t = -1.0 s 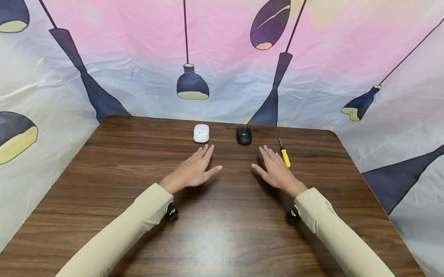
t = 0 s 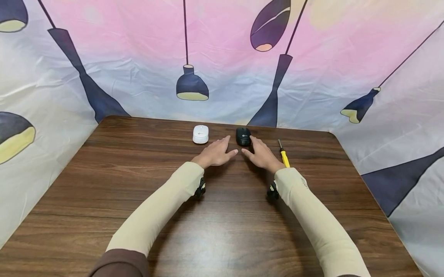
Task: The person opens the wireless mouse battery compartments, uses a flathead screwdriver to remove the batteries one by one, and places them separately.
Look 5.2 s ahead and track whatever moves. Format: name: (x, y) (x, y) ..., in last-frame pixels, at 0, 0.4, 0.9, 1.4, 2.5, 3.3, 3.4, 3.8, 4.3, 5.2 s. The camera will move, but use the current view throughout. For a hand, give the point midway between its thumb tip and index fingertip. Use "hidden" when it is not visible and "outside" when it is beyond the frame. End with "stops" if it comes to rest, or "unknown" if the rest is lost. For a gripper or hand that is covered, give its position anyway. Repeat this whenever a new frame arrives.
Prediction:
black wireless mouse: (243, 136) (243, 137) (241, 138) (239, 142) (236, 148) (234, 152) (234, 153) (233, 156) (232, 158) (231, 160)
right hand: (242, 142) (241, 139) (239, 140) (237, 144) (234, 152) (232, 154) (232, 155) (231, 157) (231, 158) (230, 161)

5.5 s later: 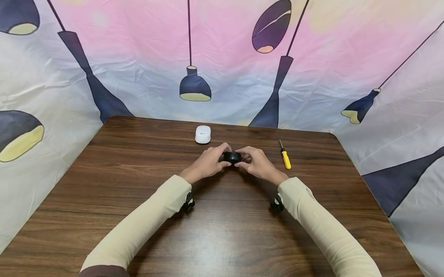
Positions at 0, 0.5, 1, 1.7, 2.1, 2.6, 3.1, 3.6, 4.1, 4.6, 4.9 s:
black wireless mouse: (232, 158) (232, 154) (232, 158) (231, 160) (231, 161) (230, 163) (230, 164) stops
left hand: (226, 158) (226, 153) (226, 151) (225, 149) (224, 150) (224, 148) (225, 150) (224, 154) (223, 159) stops
right hand: (230, 158) (230, 152) (229, 149) (229, 148) (227, 151) (226, 153) (226, 154) (224, 157) (226, 156) (228, 155) (229, 154)

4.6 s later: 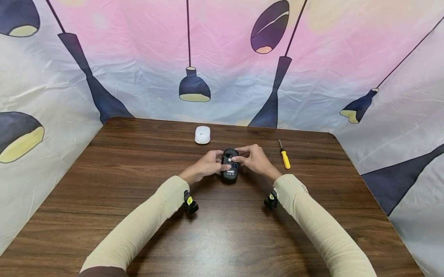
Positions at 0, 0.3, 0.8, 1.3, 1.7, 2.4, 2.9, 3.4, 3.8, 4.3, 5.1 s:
black battery cover: (231, 152) (231, 152) (234, 148) (239, 148) (243, 148) stops
right hand: (227, 155) (228, 154) (231, 150) (236, 148) (240, 149) (241, 145) (241, 145) (242, 144) (244, 143) (253, 143) (275, 152)

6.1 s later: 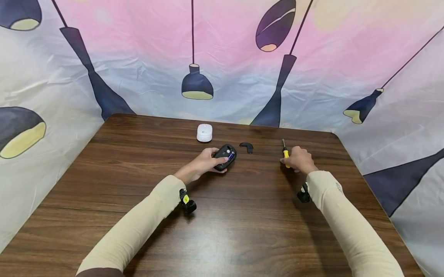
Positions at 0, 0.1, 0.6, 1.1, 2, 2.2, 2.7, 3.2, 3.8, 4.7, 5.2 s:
yellow-handled screwdriver: (286, 153) (286, 153) (283, 149) (278, 141) (268, 138) (266, 136) (259, 138) (252, 144) (250, 145) (254, 150) (255, 153)
right hand: (281, 162) (281, 162) (282, 160) (279, 148) (271, 135) (269, 133) (261, 132) (252, 137) (248, 141) (257, 148) (260, 152)

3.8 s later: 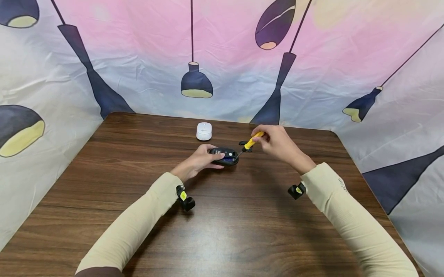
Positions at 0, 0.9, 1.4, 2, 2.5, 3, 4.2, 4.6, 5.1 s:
yellow-handled screwdriver: (250, 144) (253, 149) (255, 152) (255, 155) (256, 158) (255, 159) (255, 159) (258, 157) (265, 154)
right hand: (247, 139) (257, 146) (259, 150) (259, 156) (257, 159) (256, 162) (257, 162) (261, 160) (268, 160)

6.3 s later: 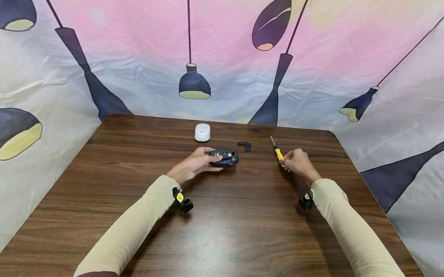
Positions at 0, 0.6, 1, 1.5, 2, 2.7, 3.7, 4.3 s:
right hand: (277, 162) (275, 162) (276, 162) (272, 159) (256, 160) (235, 158) (227, 160) (225, 159)

